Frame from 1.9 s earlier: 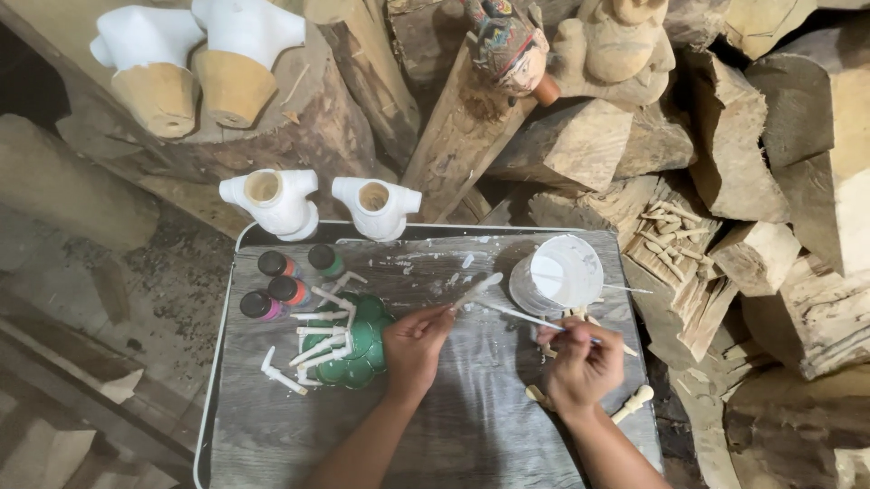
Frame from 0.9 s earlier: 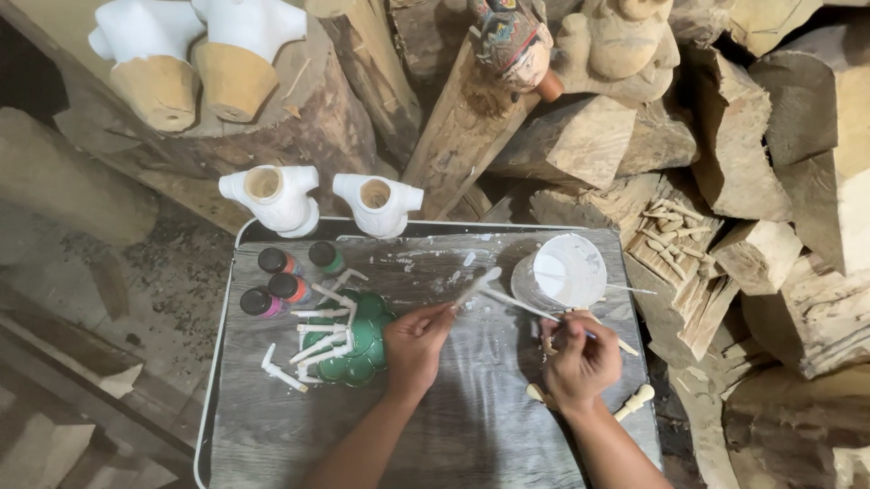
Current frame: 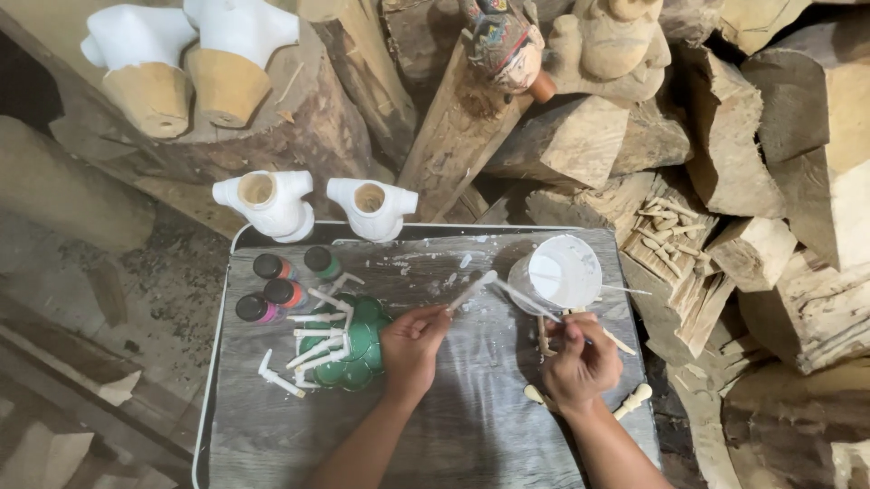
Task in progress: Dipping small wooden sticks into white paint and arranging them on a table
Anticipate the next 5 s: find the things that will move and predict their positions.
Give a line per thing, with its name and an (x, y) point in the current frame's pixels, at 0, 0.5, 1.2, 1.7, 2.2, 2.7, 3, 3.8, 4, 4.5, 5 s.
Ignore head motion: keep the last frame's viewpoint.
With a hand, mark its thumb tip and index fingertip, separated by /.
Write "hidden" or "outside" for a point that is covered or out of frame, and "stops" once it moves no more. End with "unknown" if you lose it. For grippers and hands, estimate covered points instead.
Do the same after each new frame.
white-painted wooden stick: (472, 289) (472, 290) (471, 288) (471, 289) (471, 288) (470, 286) (470, 286) (478, 290) (482, 295) (425, 321) (336, 368)
paintbrush: (542, 311) (540, 316) (529, 318) (534, 317) (526, 331) (584, 263) stops
left hand: (448, 315)/(447, 307) (451, 315)/(449, 308) (449, 314)/(448, 309) (449, 316)/(448, 311) (450, 314)/(449, 309) (449, 314)/(449, 308) (453, 313)/(448, 304) (457, 318)/(455, 309) (459, 319)/(457, 314) (397, 352)/(393, 340) (309, 399)/(310, 383)
right hand: (574, 336)/(570, 329) (567, 346)/(565, 340) (556, 350)/(552, 345) (561, 352)/(562, 344) (555, 368)/(548, 359) (594, 305)/(600, 302) (572, 297)/(586, 299) (469, 356)/(473, 371) (469, 352)/(477, 369) (474, 346)/(475, 362) (476, 344)/(474, 361)

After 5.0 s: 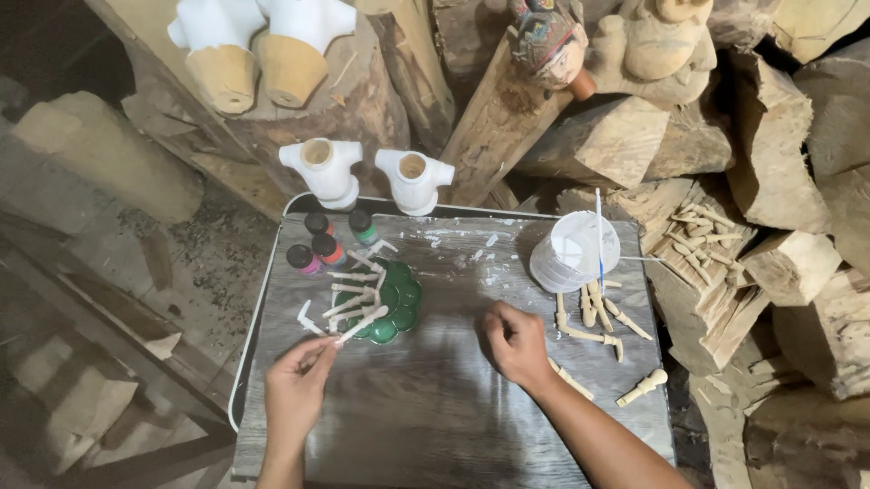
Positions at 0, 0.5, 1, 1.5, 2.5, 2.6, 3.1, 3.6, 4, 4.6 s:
carved wooden stick with knob end: (571, 380) (571, 380) (571, 380) (571, 380) (571, 380) (571, 380) (561, 372) (494, 319) stops
left hand: (336, 349)/(337, 336) (335, 346)/(333, 333) (329, 347)/(330, 333) (387, 356)/(395, 342) (474, 316)/(476, 318) (476, 316)/(477, 318) (475, 318)/(477, 316) (493, 326)/(494, 317) (494, 329)/(493, 313) (491, 337)/(491, 318)
right hand: (492, 315)/(490, 331) (491, 314)/(491, 332) (489, 314)/(490, 332) (490, 316)/(489, 329) (498, 314)/(489, 310) (522, 319)/(517, 313) (554, 387)/(560, 374) (495, 324)/(492, 306) (504, 326)/(502, 307) (570, 312)/(599, 255)

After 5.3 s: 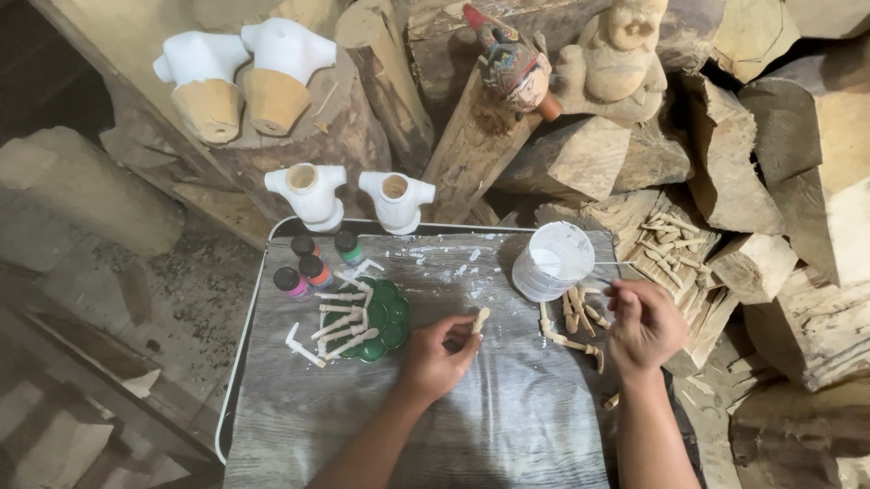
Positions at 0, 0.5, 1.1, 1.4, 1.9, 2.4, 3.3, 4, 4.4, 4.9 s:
paintbrush: (597, 288) (576, 269) (575, 269) (575, 268) (577, 269) (610, 280) (574, 271) (581, 272) (571, 275) (600, 286)
right hand: (626, 296)/(614, 287) (578, 267)/(567, 267) (578, 268)/(568, 267) (577, 268)/(567, 267) (581, 271)/(572, 266) (645, 298)/(631, 284) (577, 273)/(569, 271) (587, 271)/(580, 273) (571, 275)/(564, 275) (632, 297)/(614, 291)

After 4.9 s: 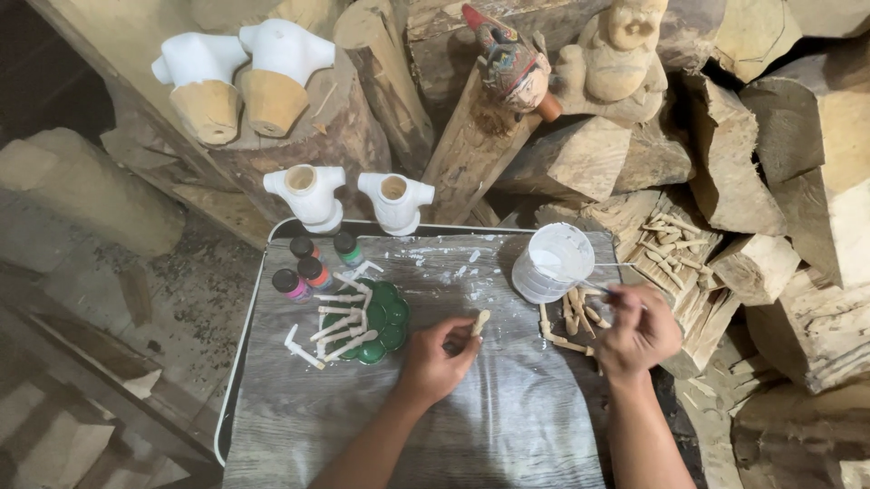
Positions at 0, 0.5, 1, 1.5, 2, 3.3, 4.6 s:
paintbrush: (598, 288) (578, 275) (571, 275) (591, 275) (593, 262) (593, 275) (530, 308)
right hand: (630, 299)/(612, 293) (581, 276)/(573, 275) (572, 277)/(566, 274) (610, 277)/(598, 271) (609, 272)/(601, 264) (612, 277)/(597, 276) (562, 310)/(553, 311)

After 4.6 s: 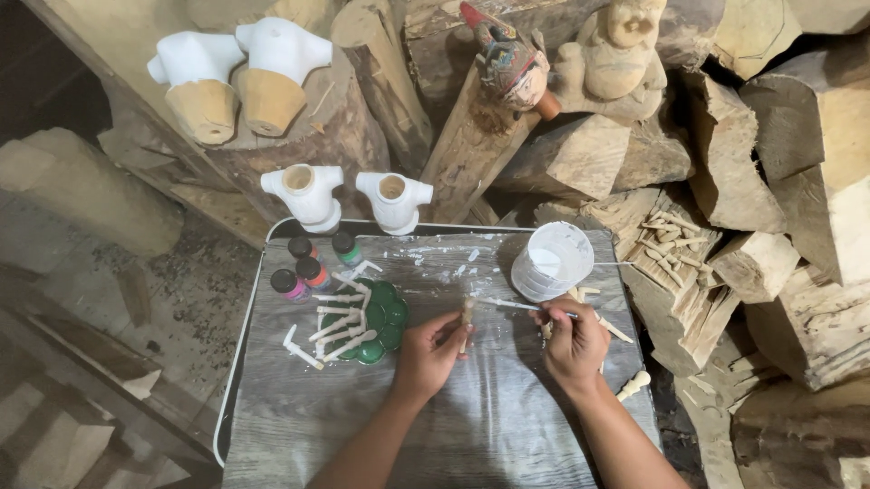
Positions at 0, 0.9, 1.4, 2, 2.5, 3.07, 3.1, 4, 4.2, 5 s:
paintbrush: (527, 308) (526, 319) (533, 307) (512, 328) (528, 314) (527, 315) (525, 316) (522, 317) (513, 322) (511, 329)
right hand: (560, 311)/(551, 311) (549, 328)/(538, 321) (559, 316)/(549, 314) (533, 342)/(524, 333) (551, 326)/(539, 321) (553, 323)/(540, 318) (548, 324)/(536, 320) (545, 327)/(533, 321) (539, 330)/(528, 325) (536, 341)/(528, 336)

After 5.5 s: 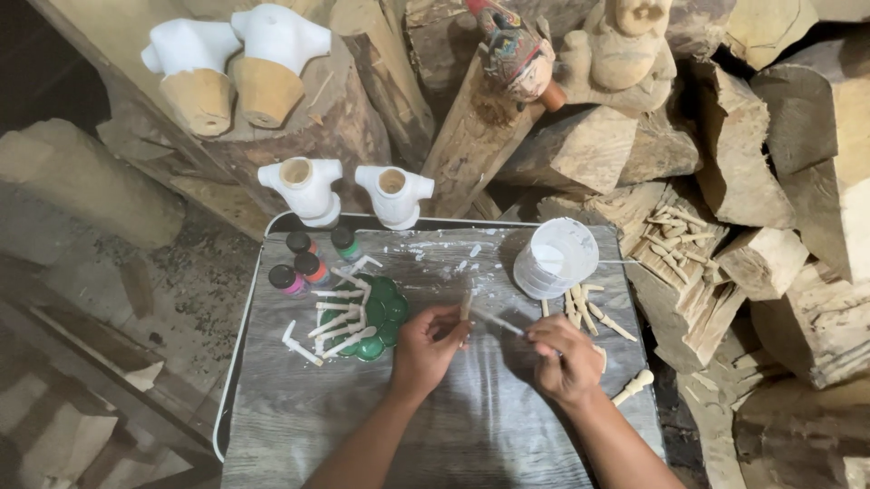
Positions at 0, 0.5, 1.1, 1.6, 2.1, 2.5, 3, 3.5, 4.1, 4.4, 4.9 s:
paintbrush: (514, 329) (518, 326) (517, 330) (526, 322) (528, 314) (530, 319) (538, 312) (535, 308) (533, 311) (533, 316) (533, 321)
left hand: (474, 328)/(463, 310) (470, 327)/(464, 317) (476, 330)/(464, 323) (477, 333)/(462, 326) (478, 336)/(461, 328) (480, 336)/(461, 323) (479, 336)/(460, 324) (481, 337)/(461, 326) (478, 336)/(460, 327) stops
right hand: (537, 347)/(528, 337) (543, 348)/(536, 340) (543, 350)/(537, 340) (552, 342)/(544, 335) (559, 332)/(550, 328) (573, 324)/(557, 325) (575, 320)/(561, 323) (575, 316)/(562, 320) (571, 325)/(560, 329) (571, 333)/(558, 331) (563, 335)/(555, 332)

